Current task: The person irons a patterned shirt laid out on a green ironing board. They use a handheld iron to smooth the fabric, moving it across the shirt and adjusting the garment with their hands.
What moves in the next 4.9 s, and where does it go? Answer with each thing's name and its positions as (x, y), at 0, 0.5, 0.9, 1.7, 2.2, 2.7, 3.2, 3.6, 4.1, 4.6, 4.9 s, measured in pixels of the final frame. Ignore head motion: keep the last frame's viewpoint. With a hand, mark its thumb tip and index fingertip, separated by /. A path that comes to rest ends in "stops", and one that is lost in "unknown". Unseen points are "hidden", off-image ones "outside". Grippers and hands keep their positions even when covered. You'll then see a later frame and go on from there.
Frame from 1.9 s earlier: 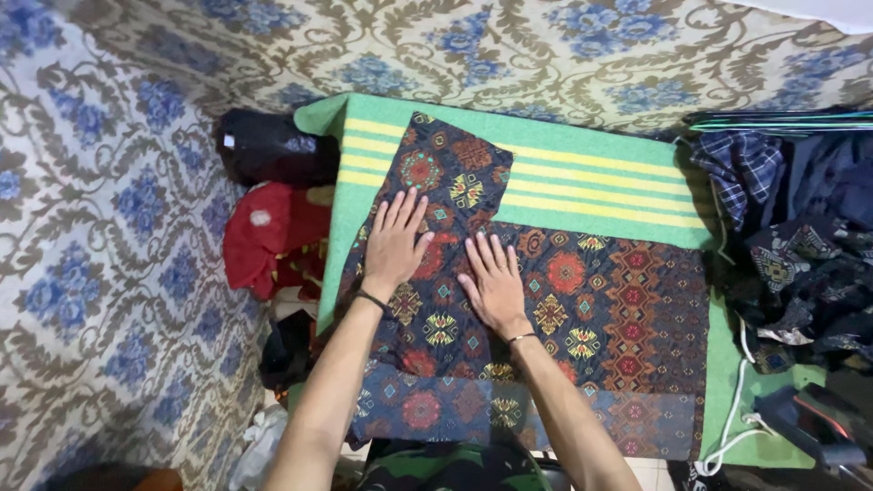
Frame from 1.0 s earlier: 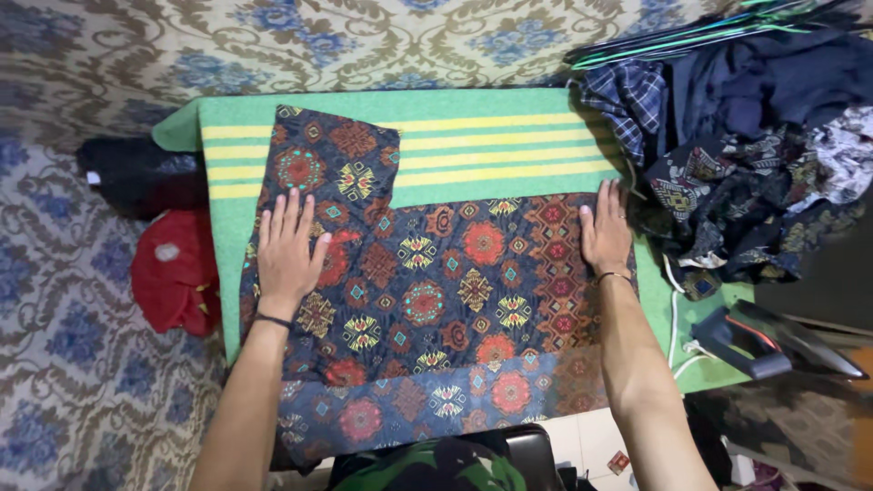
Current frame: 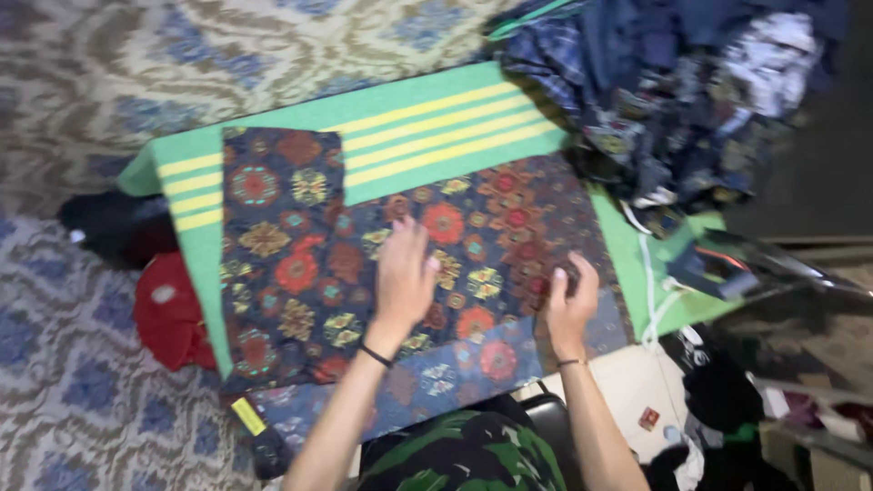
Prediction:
blue and silver clothes iron: (737, 267) (737, 267) (728, 274) (541, 283) (461, 304) (336, 346) (322, 357) (276, 354) (264, 346) (255, 342) (251, 349)
dark batik shirt with red and yellow motifs: (389, 284) (389, 284) (389, 284) (389, 284) (389, 284) (398, 270) (397, 256) (386, 258) (369, 265) stops
left hand: (432, 262)/(419, 227) (607, 316)/(603, 277) (620, 322)/(632, 300) (490, 300)/(462, 268) (341, 350)/(315, 352) (269, 357)/(252, 379) (266, 356)/(267, 360) (261, 361)/(267, 365) (238, 366)/(256, 376) stops
right hand: (562, 275)/(573, 261) (682, 290)/(709, 294) (712, 288)/(719, 284) (538, 284)/(554, 279) (460, 317)/(477, 299) (334, 361)/(347, 334) (311, 376)/(327, 344) (262, 379)/(280, 351) (259, 370)/(274, 344) (256, 362)/(267, 336) (248, 368)/(261, 341)

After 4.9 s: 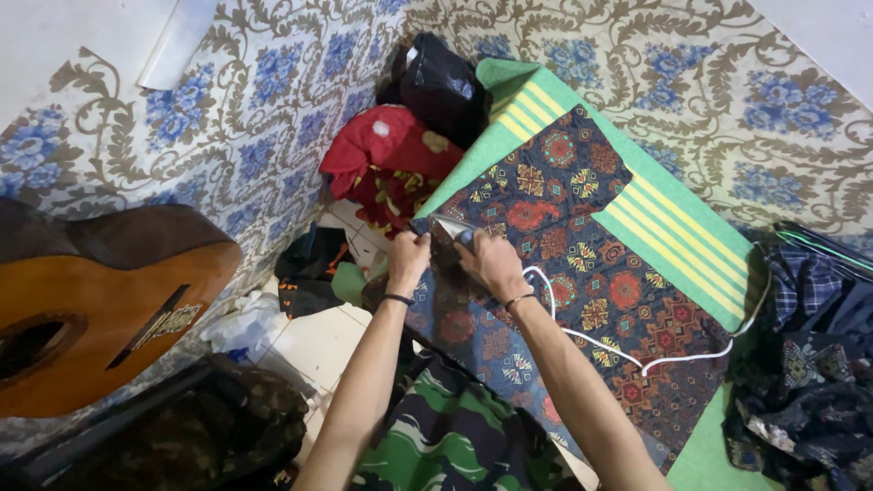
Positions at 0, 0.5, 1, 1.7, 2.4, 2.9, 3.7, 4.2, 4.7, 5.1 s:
blue and silver clothes iron: (464, 239) (471, 245) (480, 239) (487, 238) (476, 233) (464, 231) (554, 316) (547, 306) (547, 300) (532, 309)
dark batik shirt with red and yellow motifs: (559, 281) (560, 283) (562, 289) (561, 286) (564, 290) (557, 291) (570, 306) stops
left hand: (429, 234)/(425, 254) (431, 237)/(423, 253) (434, 242)/(424, 250) (433, 245)/(424, 252) (434, 244)/(425, 255) (444, 270)/(421, 257) (533, 188)/(519, 156) (550, 168)/(542, 159) (526, 210)/(530, 186) (464, 293)/(438, 268)
right hand: (459, 247)/(480, 242) (466, 253)/(483, 244) (475, 247)/(494, 246) (482, 239)/(501, 240) (470, 237)/(486, 238) (457, 235)/(478, 235) (554, 317)/(572, 323) (545, 314)/(562, 321) (546, 306)/(563, 312) (527, 320)/(546, 322)

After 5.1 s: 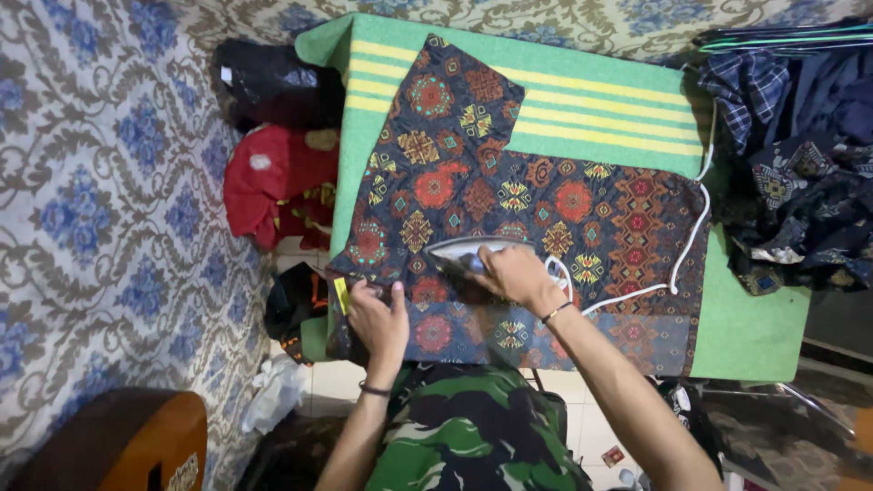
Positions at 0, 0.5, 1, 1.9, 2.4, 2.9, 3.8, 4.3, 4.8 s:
blue and silver clothes iron: (472, 259) (463, 272) (458, 271) (454, 242) (425, 222) (407, 217) (384, 216) (379, 223) (371, 234)
dark batik shirt with red and yellow motifs: (510, 229) (505, 227) (508, 231) (507, 234) (493, 238) (494, 228) stops
left hand: (401, 285)/(363, 277) (371, 267)/(348, 268) (372, 272)/(356, 270) (369, 272)/(341, 272) (339, 249)/(311, 242) (344, 220)/(326, 209) (336, 237)/(322, 226) (328, 253)/(318, 229) (332, 256)/(325, 253)
right hand: (472, 274)/(492, 263) (462, 281)/(478, 266) (459, 280)/(474, 267) (453, 241)/(475, 234) (420, 225)/(442, 221) (398, 223)/(421, 213) (379, 216)/(403, 206) (373, 234)/(398, 221) (370, 242)/(394, 229)

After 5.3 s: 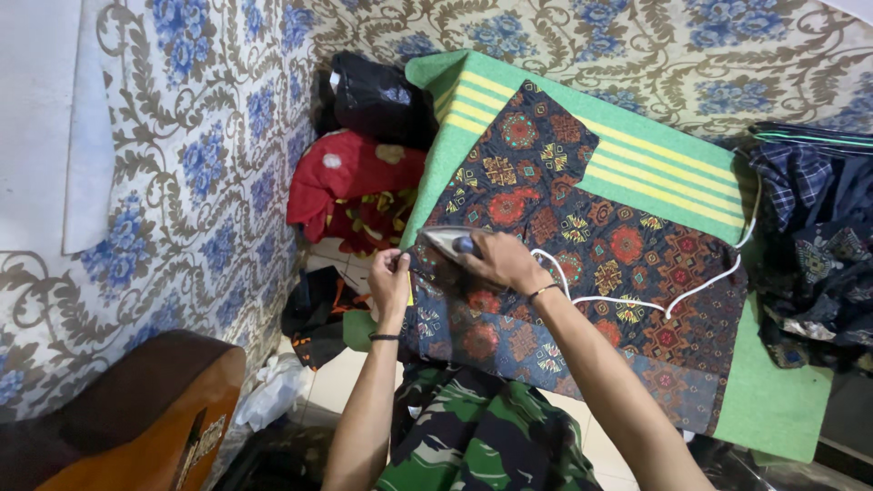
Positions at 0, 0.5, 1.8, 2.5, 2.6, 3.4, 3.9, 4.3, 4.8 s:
blue and silver clothes iron: (461, 248) (457, 254) (533, 266) (530, 257) (525, 256) (506, 259) (496, 258) (486, 261) (484, 260)
left hand: (407, 254)/(399, 253) (402, 255)/(396, 253) (409, 252)/(405, 247) (454, 229)/(454, 210) (472, 235)/(476, 209) (459, 258)/(466, 197) (448, 268)/(461, 201) (450, 294)/(450, 231) (425, 285)/(435, 279)
right hand: (466, 254)/(477, 246) (458, 259)/(471, 247) (537, 256)/(551, 263) (532, 246)/(544, 254) (527, 248)/(541, 252) (508, 256)/(524, 252) (495, 266)/(507, 257) (486, 270)/(498, 261) (478, 265)/(494, 261)

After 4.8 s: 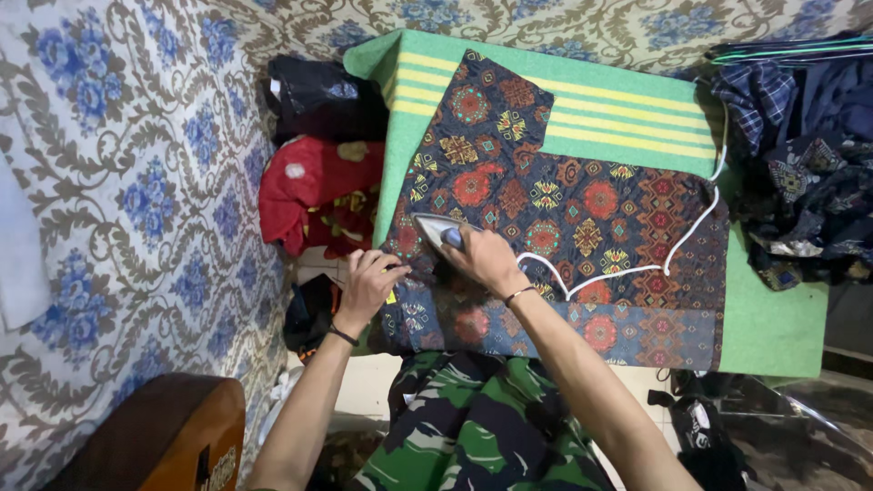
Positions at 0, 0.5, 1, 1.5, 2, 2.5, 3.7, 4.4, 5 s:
blue and silver clothes iron: (450, 241) (442, 246) (500, 249) (511, 231) (514, 219) (513, 217) (504, 226) (493, 239) (475, 228)
left hand: (397, 278)/(406, 270) (399, 276)/(404, 269) (404, 267)/(402, 267) (478, 215)/(470, 180) (477, 212)/(470, 177) (476, 209)/(470, 174) (455, 208)/(453, 173) (440, 203)/(441, 168) (416, 209)/(418, 175)
right hand: (445, 248)/(462, 241) (439, 252)/(457, 247) (504, 243)/(518, 249) (516, 221)/(529, 231) (516, 213)/(530, 222) (513, 212)/(529, 221) (505, 219)/(521, 225) (491, 232)/(506, 236) (473, 225)/(490, 226)

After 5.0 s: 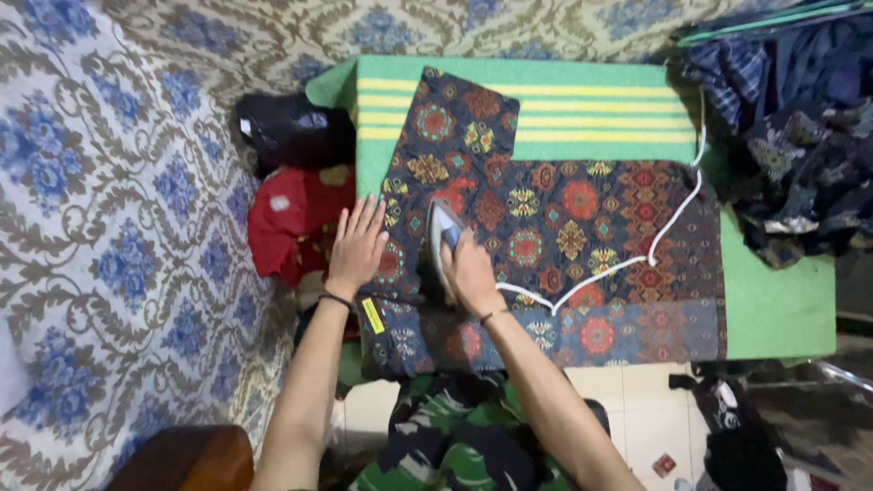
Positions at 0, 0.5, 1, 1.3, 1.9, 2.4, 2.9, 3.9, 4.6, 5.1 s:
blue and silver clothes iron: (446, 244) (425, 237) (413, 236) (394, 251) (381, 240) (379, 263) (371, 263) (373, 257) (384, 249) (376, 230)
left hand: (385, 233)/(382, 199) (369, 236)/(347, 208) (366, 241)/(348, 223) (364, 264)/(348, 255) (357, 277)/(350, 278) (352, 281)/(348, 280) stops
right hand: (443, 242)/(462, 240) (424, 238)/(440, 234) (411, 240)/(427, 230) (397, 256)/(409, 241) (381, 246)/(394, 232) (382, 273)/(392, 256) (371, 273)/(382, 256) (374, 263)/(387, 249) (382, 253)/(401, 241) (372, 230)/(388, 218)

